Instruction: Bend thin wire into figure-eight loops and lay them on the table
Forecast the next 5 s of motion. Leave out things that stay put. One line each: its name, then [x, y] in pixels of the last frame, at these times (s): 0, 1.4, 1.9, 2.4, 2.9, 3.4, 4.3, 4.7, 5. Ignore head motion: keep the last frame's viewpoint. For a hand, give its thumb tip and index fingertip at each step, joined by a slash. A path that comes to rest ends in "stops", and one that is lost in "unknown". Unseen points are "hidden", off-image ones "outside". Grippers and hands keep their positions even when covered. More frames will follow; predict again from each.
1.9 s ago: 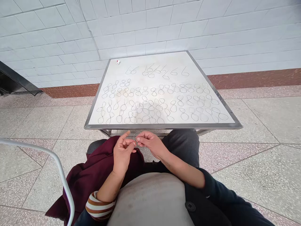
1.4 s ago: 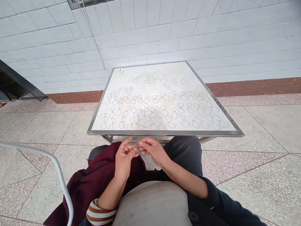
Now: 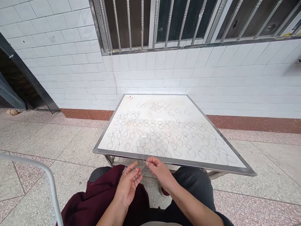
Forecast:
thin wire loop: [143, 163] hidden [143, 114] stops
thin wire loop: [152, 107] [152, 107] [152, 107] [152, 107] [153, 109] [156, 120] [147, 161] stops
left hand: [138, 169]/[136, 164] [140, 173]/[140, 171] [142, 175]/[142, 173] unknown

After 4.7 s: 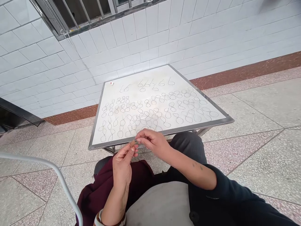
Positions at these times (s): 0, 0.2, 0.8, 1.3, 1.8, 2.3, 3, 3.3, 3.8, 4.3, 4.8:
left hand: [135, 147]/[133, 142] [135, 148]/[132, 143] [132, 147]/[127, 140] [132, 148]/[125, 139] [134, 149]/[127, 140] [136, 151]/[127, 140] [133, 153]/[129, 143] [134, 152]/[127, 142] [134, 152]/[126, 142] [136, 155]/[127, 144] [138, 156]/[128, 145]

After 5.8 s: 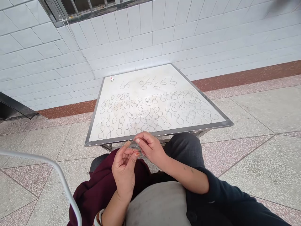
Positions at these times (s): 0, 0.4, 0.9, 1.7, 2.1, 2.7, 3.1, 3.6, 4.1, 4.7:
thin wire loop: [136, 146] [131, 151] [133, 150] [133, 150] [136, 149] [138, 150] [139, 151] [139, 150] [137, 152] [135, 154]
left hand: [135, 152]/[127, 142] [126, 147]/[118, 139] [128, 148]/[121, 140] [130, 149]/[123, 142] [135, 151]/[129, 142] [142, 156]/[133, 138] [141, 154]/[134, 139] [140, 154]/[132, 139] [134, 151]/[125, 139] [134, 151]/[126, 141]
right hand: [137, 139]/[135, 142] [142, 152]/[134, 154] [137, 150]/[134, 149] [136, 151]/[134, 149] [136, 149]/[138, 153] [140, 153]/[141, 157] [139, 150]/[144, 153] [144, 143]/[143, 148] [137, 148]/[139, 151] [136, 147]/[138, 151]

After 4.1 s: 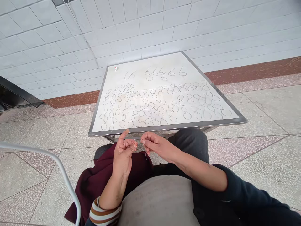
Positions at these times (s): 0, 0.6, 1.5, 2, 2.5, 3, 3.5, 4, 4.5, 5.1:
left hand: [137, 143]/[128, 131] [137, 143]/[129, 133] [137, 142]/[130, 132] [138, 141]/[131, 131] [138, 141]/[132, 132] [138, 142]/[133, 133] [138, 142]/[133, 133] [140, 143]/[134, 132] [137, 142]/[132, 133] [135, 141]/[129, 134]
right hand: [141, 141]/[143, 144] [140, 140]/[142, 144] [139, 144]/[142, 144] [141, 142]/[144, 142] [140, 147]/[141, 145] [140, 147]/[138, 142] [141, 145]/[136, 138] [142, 142]/[143, 144] [140, 140]/[142, 142] [139, 148]/[138, 148]

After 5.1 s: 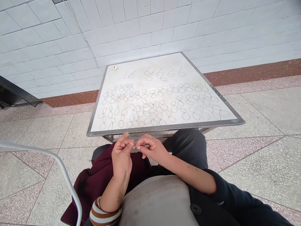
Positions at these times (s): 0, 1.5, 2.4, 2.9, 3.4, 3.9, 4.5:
thin wire loop: [135, 146] [140, 145] [139, 143] [144, 145] [141, 143] stops
left hand: [134, 141]/[128, 134] [141, 145]/[137, 135] [136, 141]/[137, 135] [145, 147]/[137, 134] [138, 144]/[133, 136] [139, 144]/[133, 135] [141, 145]/[137, 136]
right hand: [138, 148]/[137, 149] [141, 143]/[140, 144] [144, 142]/[140, 143] [145, 140]/[143, 141] [143, 142]/[141, 142] [144, 143]/[140, 141] [140, 139]/[140, 140]

